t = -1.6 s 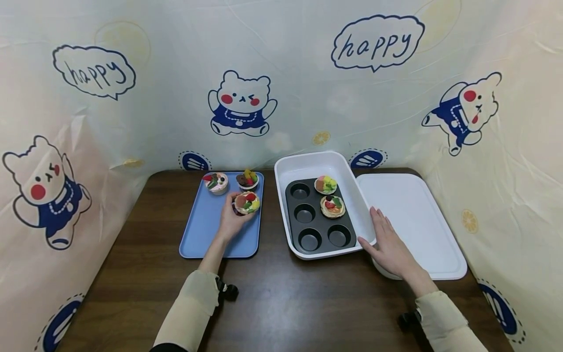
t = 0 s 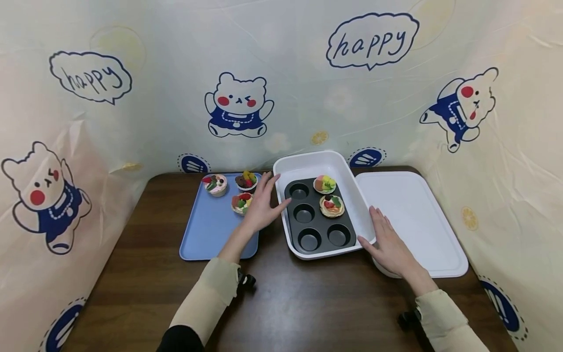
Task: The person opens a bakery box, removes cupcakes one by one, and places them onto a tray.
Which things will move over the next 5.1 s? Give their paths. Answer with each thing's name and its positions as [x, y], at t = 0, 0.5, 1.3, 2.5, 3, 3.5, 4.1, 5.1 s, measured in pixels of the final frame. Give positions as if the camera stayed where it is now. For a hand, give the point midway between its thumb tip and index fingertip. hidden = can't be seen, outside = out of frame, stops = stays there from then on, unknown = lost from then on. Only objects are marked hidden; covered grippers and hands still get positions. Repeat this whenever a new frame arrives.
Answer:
cupcake with pink, yellow and green topping: [325, 185] [325, 185] [327, 185] [323, 180] [319, 176] [318, 174] [318, 173] [295, 174]
left hand: [277, 187] [304, 182] [316, 185] [317, 179] [314, 175] [313, 174] [312, 171] [288, 173]

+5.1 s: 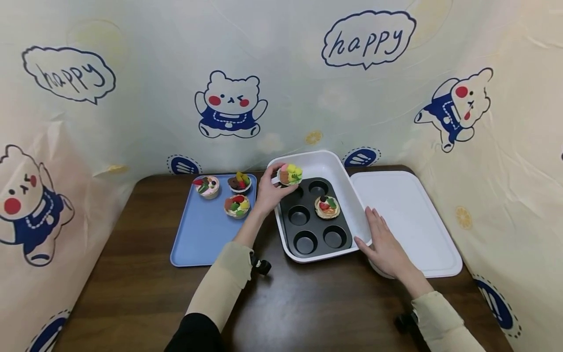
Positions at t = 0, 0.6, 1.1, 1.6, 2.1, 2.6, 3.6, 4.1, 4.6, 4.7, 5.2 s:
cupcake with pink, yellow and green topping: [289, 175] [272, 183] [249, 191] [212, 198] [201, 204] [201, 207] stops
left hand: [283, 174] [264, 183] [240, 190] [203, 197] [191, 203] [190, 206] [190, 205] [210, 201] [231, 198] [236, 198] [264, 199]

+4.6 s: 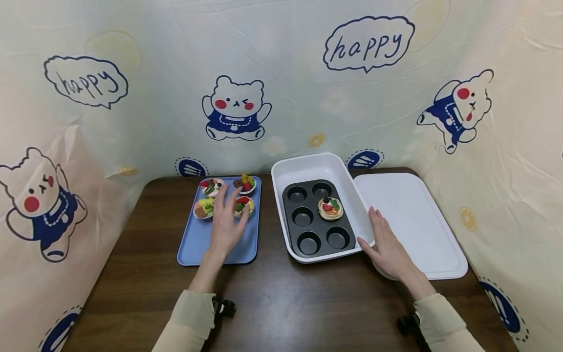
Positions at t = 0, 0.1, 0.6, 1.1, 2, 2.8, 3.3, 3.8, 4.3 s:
left hand: [236, 198] [241, 198] [268, 199] [296, 202] [324, 207] [331, 208] [329, 208] [330, 208] [325, 197]

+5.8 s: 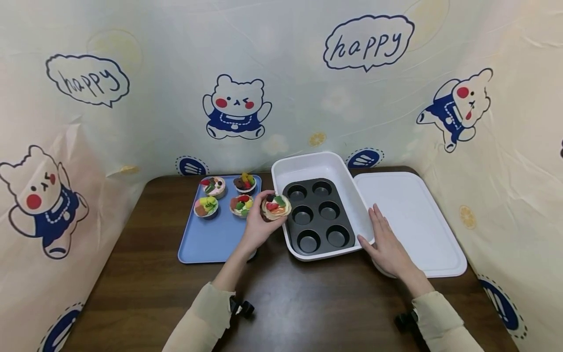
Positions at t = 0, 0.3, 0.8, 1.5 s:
cream cupcake with strawberry and orange drizzle: [276, 207] [255, 217] [239, 227] [238, 230]
left hand: [272, 204] [250, 213] [234, 224] [232, 227]

